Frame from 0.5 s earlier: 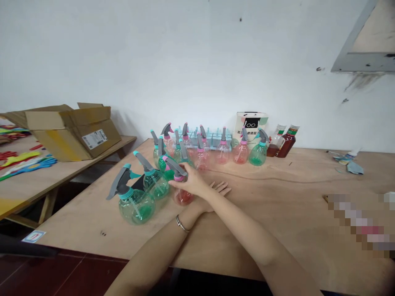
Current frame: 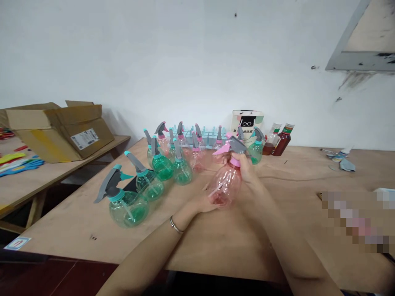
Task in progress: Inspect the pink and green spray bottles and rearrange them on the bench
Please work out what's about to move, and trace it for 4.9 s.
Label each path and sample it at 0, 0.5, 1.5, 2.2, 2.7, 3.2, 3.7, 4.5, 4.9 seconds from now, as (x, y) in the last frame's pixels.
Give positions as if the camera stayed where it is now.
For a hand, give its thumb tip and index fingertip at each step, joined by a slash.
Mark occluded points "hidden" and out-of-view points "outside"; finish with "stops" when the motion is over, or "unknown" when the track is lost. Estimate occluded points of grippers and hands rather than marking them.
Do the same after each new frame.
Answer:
pink spray bottle: (225, 180) (240, 197) (239, 196) (241, 193) (270, 166) (277, 160) (273, 152) stops
green spray bottle: (181, 168) (181, 168) (181, 168) (181, 168) (181, 168) (181, 168) (183, 162) (230, 183) (231, 185)
right hand: (230, 152)/(224, 158) (236, 161)/(227, 166) (235, 161)/(233, 168) (235, 163)/(228, 161) (273, 149)/(278, 147) (270, 158)/(285, 154) (264, 154)/(283, 150) (228, 184)/(234, 155) (229, 170)/(232, 161)

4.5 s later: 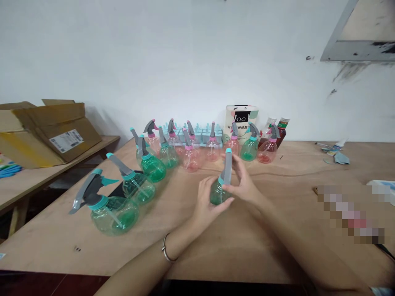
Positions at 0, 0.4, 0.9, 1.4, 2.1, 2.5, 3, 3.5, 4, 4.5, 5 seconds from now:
green spray bottle: (220, 187) (222, 188) (240, 194) (245, 207) (249, 213) (254, 215) (243, 197) (224, 182) (275, 164) (278, 160) (278, 160)
left hand: (230, 197)/(221, 178) (225, 200)/(217, 175) (209, 180)/(215, 181) (223, 198)/(220, 187) unknown
right hand: (221, 186)/(227, 154) (222, 170)/(226, 160) (249, 154)/(238, 150) (243, 162)/(235, 165) (244, 164)/(237, 174) (244, 171)/(237, 181) (243, 167)/(234, 172) (217, 188)/(232, 167) (261, 168)/(287, 159) (265, 163)/(286, 158) (271, 169)/(288, 162)

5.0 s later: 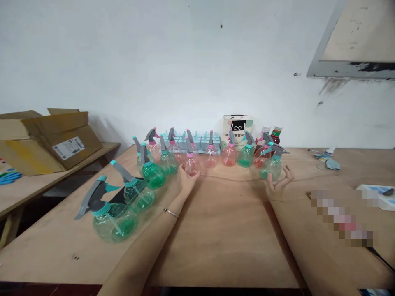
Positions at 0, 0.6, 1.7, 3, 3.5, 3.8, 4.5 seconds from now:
pink spray bottle: (191, 164) (218, 185) (232, 206) (229, 193) (254, 187) (285, 186) (284, 181)
left hand: (200, 172)/(184, 163) (226, 203)/(209, 178) (216, 202)/(211, 185) (219, 208)/(217, 191) stops
right hand: (266, 174)/(282, 168) (216, 171)/(217, 156) (230, 176)/(224, 178) (229, 172)/(225, 173) (252, 170)/(249, 167) (289, 168)/(288, 162) (283, 169)/(302, 162)

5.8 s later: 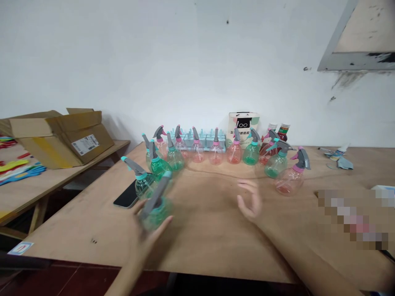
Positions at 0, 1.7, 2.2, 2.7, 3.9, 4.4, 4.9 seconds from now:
green spray bottle: (156, 210) hidden hidden (243, 197) hidden (310, 199) (310, 199)
green spray bottle: (146, 183) (146, 183) (146, 183) (146, 183) (146, 183) (146, 183) (167, 189)
left hand: (175, 212)/(154, 195) (218, 190)/(211, 179) (217, 190)/(210, 179) (217, 190)/(210, 179) (218, 191)/(210, 180) (170, 196)/(149, 192) (177, 193)/(162, 182)

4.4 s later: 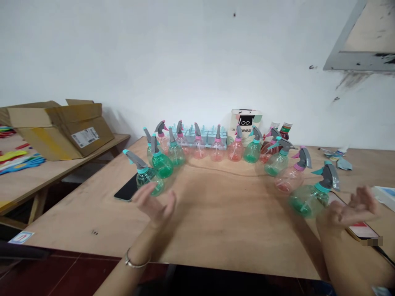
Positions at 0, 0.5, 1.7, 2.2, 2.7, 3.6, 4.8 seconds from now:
green spray bottle: (148, 179) (167, 183) (246, 194) (243, 197) (240, 199) (258, 168) (259, 161)
left hand: (171, 190)/(151, 186) (178, 188)/(163, 176) (222, 193)/(218, 180) (223, 194)/(218, 180) (223, 194)/(218, 180) (224, 195)/(219, 180) (179, 161)/(156, 153)
right hand: (329, 201)/(368, 191) (270, 186)/(273, 177) (245, 156)/(234, 157) (240, 162)/(232, 165) (236, 166)/(226, 169) (259, 149)/(257, 148) (248, 173)/(257, 164)

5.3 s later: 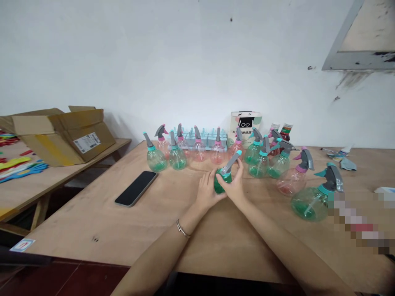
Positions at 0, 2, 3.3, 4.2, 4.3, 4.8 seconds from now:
dark green spray bottle: (223, 178) hidden (266, 179) (269, 175) stops
green spray bottle: (177, 155) (177, 155) (177, 155) (180, 155) (185, 159) (222, 183)
left hand: (228, 190)/(218, 168) (221, 194)/(216, 180) (192, 168)/(186, 161) (186, 164)/(173, 157) (191, 167)/(179, 159) (224, 194)/(214, 178)

